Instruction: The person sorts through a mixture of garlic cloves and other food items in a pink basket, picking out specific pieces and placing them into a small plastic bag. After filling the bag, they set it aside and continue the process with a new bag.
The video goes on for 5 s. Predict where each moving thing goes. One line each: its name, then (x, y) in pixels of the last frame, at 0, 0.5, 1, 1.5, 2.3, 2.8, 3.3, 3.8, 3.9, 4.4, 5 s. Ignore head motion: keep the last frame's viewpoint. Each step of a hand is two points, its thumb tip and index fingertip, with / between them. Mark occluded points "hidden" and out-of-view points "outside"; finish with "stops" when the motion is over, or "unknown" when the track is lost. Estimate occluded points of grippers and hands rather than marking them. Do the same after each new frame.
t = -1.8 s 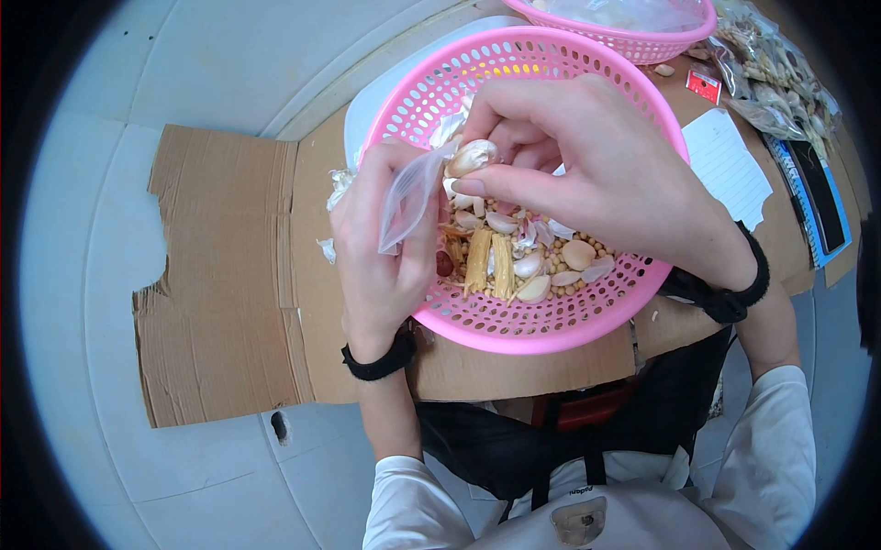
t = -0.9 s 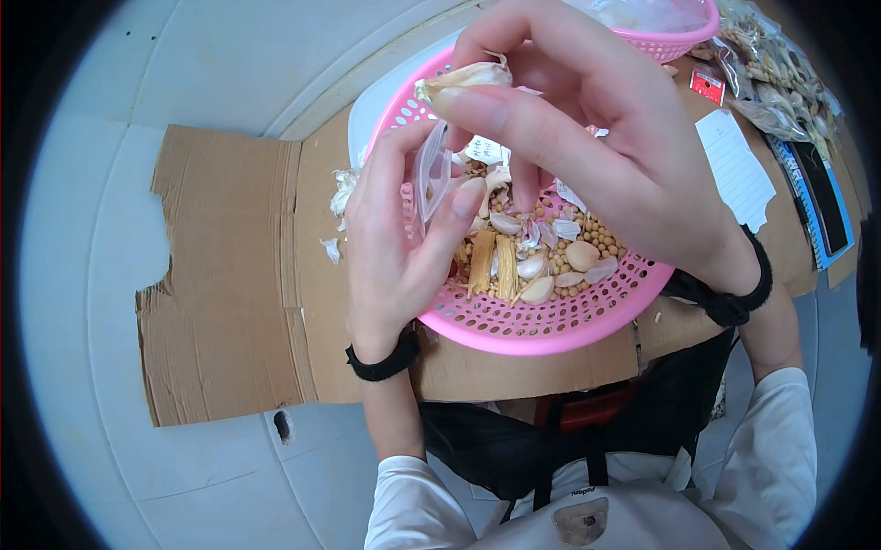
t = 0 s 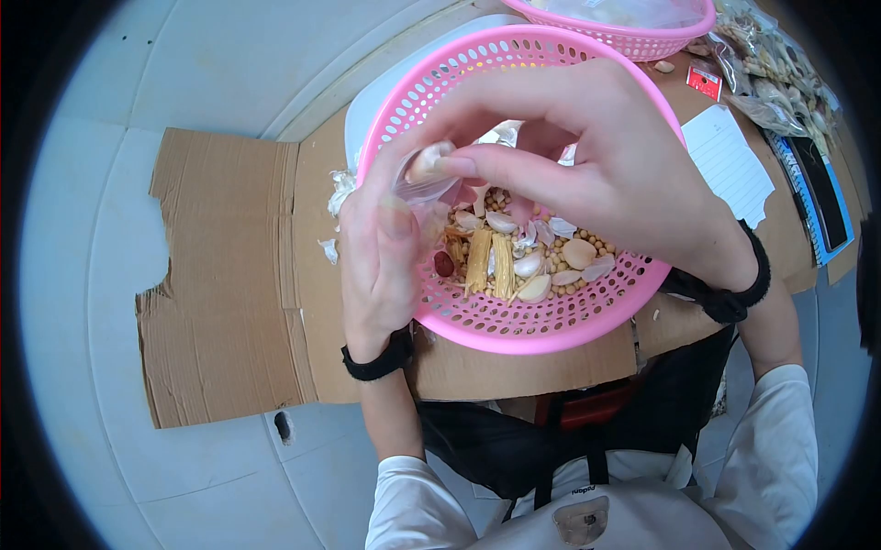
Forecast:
small clear zip bag: (424, 192) (427, 180) (461, 164) (467, 147) (452, 179) (426, 176) (449, 194) (455, 215) (447, 225) (449, 232) (446, 209)
white garlic clove: (429, 164) (448, 176) (462, 186) (459, 184) (440, 206) (428, 221) (442, 247) (450, 260) (443, 267) (440, 275) (423, 267)
left hand: (389, 208)/(437, 128) (429, 202)/(426, 109) (468, 212)/(453, 131) (462, 207)/(450, 148) (433, 201)/(456, 150) (349, 165)/(417, 139) (383, 175)/(442, 144) (402, 180)/(456, 155) (396, 182)/(453, 160) (404, 188)/(454, 196) (365, 200)/(453, 183)
right hand: (461, 165)/(446, 142) (468, 172)/(458, 154) (482, 119)/(491, 124) (514, 149)/(506, 155) (517, 208)/(488, 195) (521, 155)/(522, 145) (509, 210)/(471, 169) (496, 214)/(483, 190) (484, 241)/(476, 220) (505, 255)/(471, 237) (532, 206)/(476, 207)

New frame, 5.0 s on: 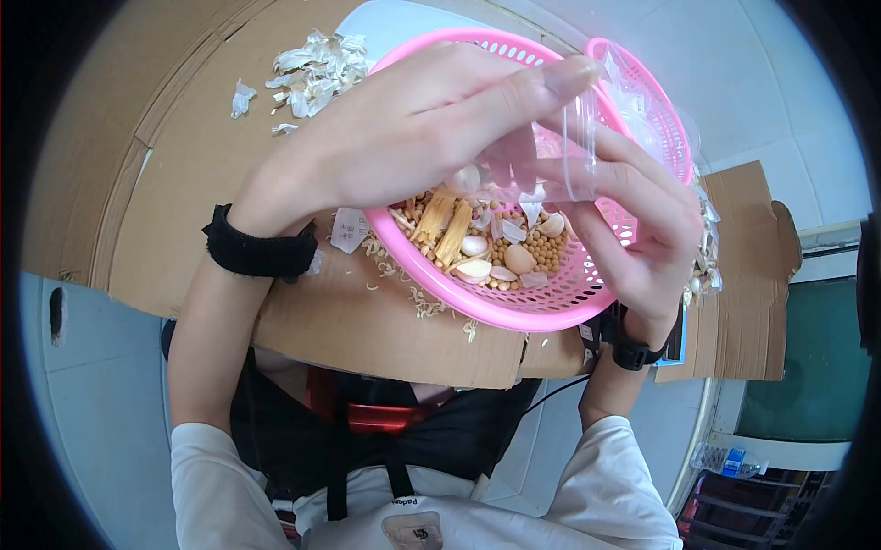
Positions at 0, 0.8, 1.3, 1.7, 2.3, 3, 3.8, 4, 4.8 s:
small clear zip bag: (534, 151) (537, 112) (532, 78) (538, 78) (536, 118) (514, 158) (518, 166) stops
left hand: (584, 93)/(547, 139) (569, 70)/(531, 102) (590, 75)/(564, 89) (668, 139)/(576, 70) (600, 225)/(576, 100) (510, 215)/(521, 125) (507, 216)/(526, 126) stops
right hand: (576, 205)/(553, 171) (542, 255)/(534, 231) (538, 236)/(530, 224) (546, 197)/(548, 189) (546, 194)/(551, 190) (565, 154)/(566, 147) (566, 171)/(566, 152) (566, 172)/(562, 148) (575, 168)/(577, 130)

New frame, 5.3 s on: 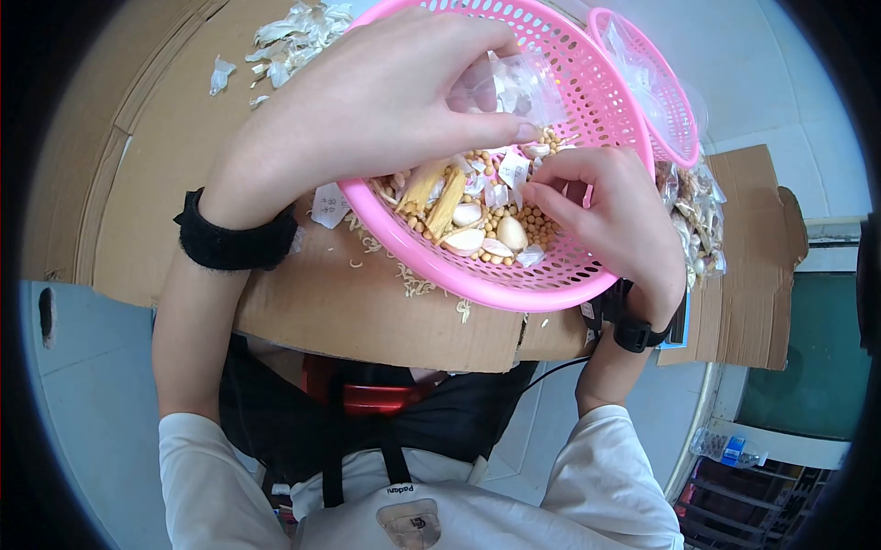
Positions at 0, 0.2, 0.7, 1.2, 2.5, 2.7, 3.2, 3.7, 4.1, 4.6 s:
small clear zip bag: (512, 91) (513, 91) (510, 93) (513, 94) (513, 97) (513, 100) (512, 117) (515, 127) stops
left hand: (546, 137)/(504, 64) (542, 139)/(504, 68) (529, 136)/(502, 65) (535, 139)/(503, 69) (528, 133)/(498, 82) (557, 156)/(512, 89) (559, 175)/(515, 95) (526, 166)/(524, 102) (519, 162)/(515, 108) (510, 158)/(508, 110)
right hand: (533, 188)/(537, 190) (528, 183)/(542, 189) (529, 192)/(528, 189) (542, 212)/(532, 192) (541, 187)/(539, 175) (550, 170)/(547, 155) (592, 109)/(582, 93) (571, 143)/(562, 115) (567, 148)/(557, 111) (562, 144)/(553, 109)

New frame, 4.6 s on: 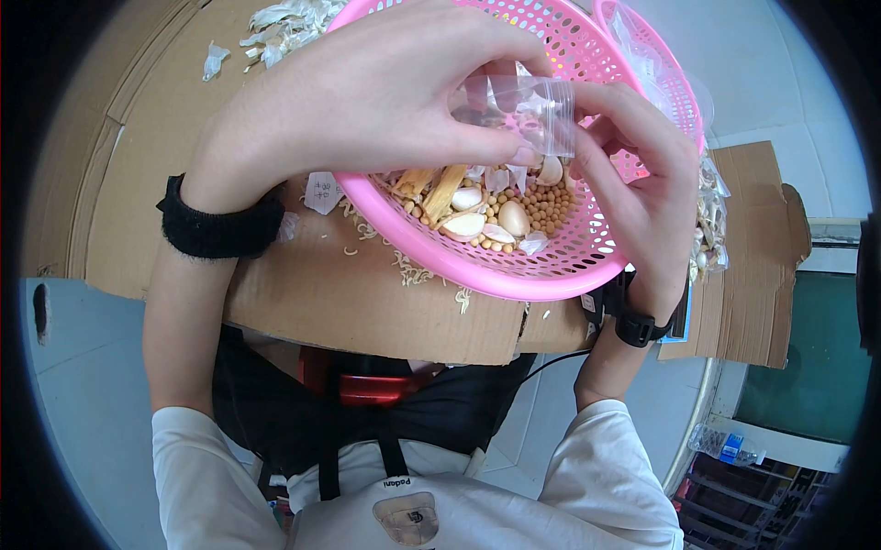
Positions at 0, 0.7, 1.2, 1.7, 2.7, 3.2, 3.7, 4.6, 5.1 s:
small clear zip bag: (518, 115) (521, 76) (520, 76) (517, 76) (514, 78) (515, 95) (516, 106) (521, 92) (510, 73)
left hand: (514, 141)/(511, 93) (521, 104)/(511, 61) (524, 109)/(514, 48) (526, 112)/(511, 50) (530, 115)/(503, 71) (539, 129)/(517, 76) (541, 141)/(531, 87) (513, 136)/(538, 69) (521, 109)/(533, 45)
right hand: (568, 129)/(559, 92) (532, 212)/(533, 196) (537, 208)/(534, 196) (537, 177)/(538, 168) (580, 111)/(578, 104) (583, 106)/(586, 85) (573, 127)/(569, 97) (630, 109)/(629, 103) (555, 179)/(560, 181)

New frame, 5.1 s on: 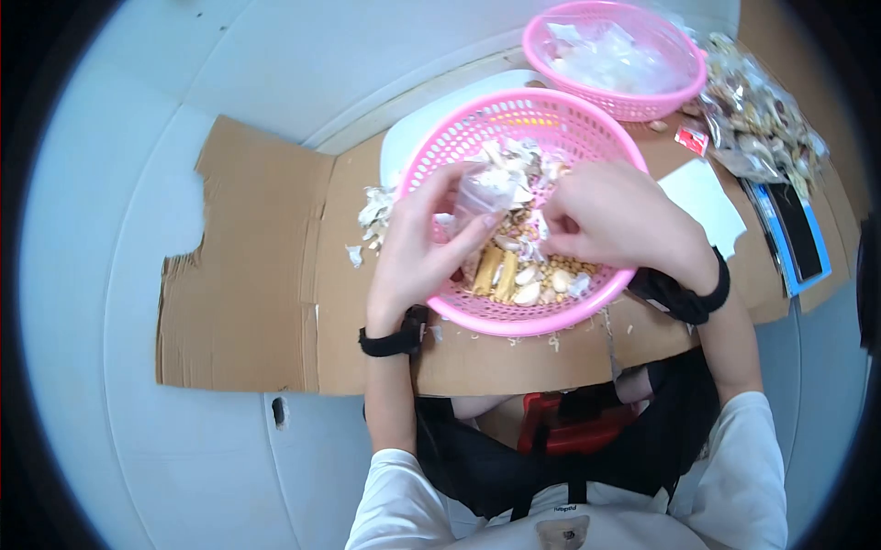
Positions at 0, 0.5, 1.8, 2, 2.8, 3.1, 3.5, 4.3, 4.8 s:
small clear zip bag: (478, 202) (479, 201) (485, 201) (486, 200) (498, 225) (494, 226) (494, 225) (492, 211) (479, 205)
left hand: (496, 219)/(480, 168) (493, 222)/(476, 169) (489, 225)/(479, 169) (489, 228)/(481, 172) (497, 248)/(501, 184) (509, 255)/(503, 187) (506, 255)/(504, 189) (497, 238)/(491, 176) (490, 225)/(474, 165)
right hand: (558, 235)/(570, 230) (579, 254)/(578, 253) (574, 241)/(577, 235) (573, 244)/(572, 232) (542, 201)/(539, 183) (537, 216)/(527, 206) (535, 221)/(529, 213) (537, 198)/(536, 188) (578, 252)/(582, 252)

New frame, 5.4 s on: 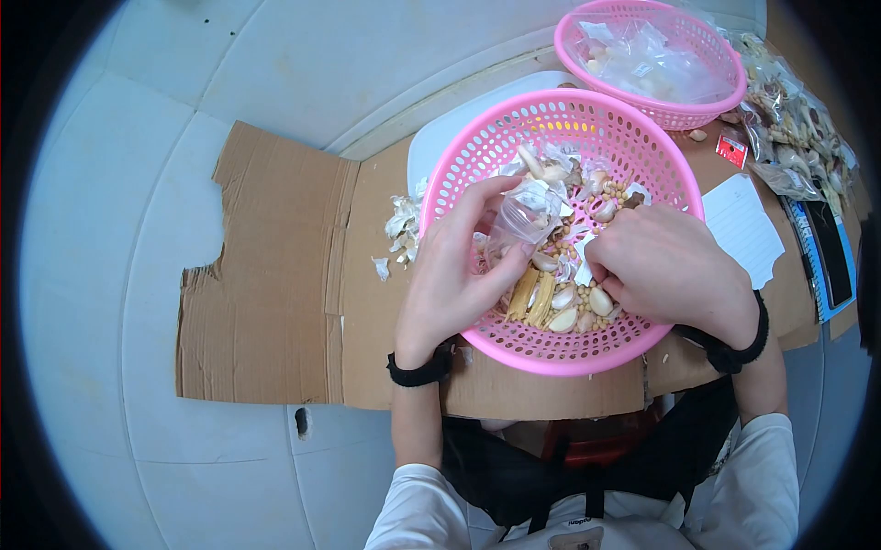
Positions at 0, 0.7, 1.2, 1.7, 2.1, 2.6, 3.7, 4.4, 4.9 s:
small clear zip bag: (518, 224) (516, 226) (520, 224) (522, 223) (522, 224) (523, 223) (524, 224) (527, 233) (531, 244)
left hand: (527, 249)/(513, 181) (515, 249)/(513, 181) (528, 250)/(515, 183) (530, 252)/(517, 181) (528, 251)/(516, 181) (518, 250)/(516, 182) (530, 253)/(517, 187) (530, 254)/(520, 192) (528, 266)/(533, 203)
right hand: (621, 269)/(622, 275) (619, 270)/(625, 271) (620, 270)/(628, 270) (621, 274)/(626, 269) (624, 276)/(628, 271) (619, 272)/(624, 267) (612, 264)/(618, 260) (600, 231)/(592, 210) (583, 230)/(580, 208)

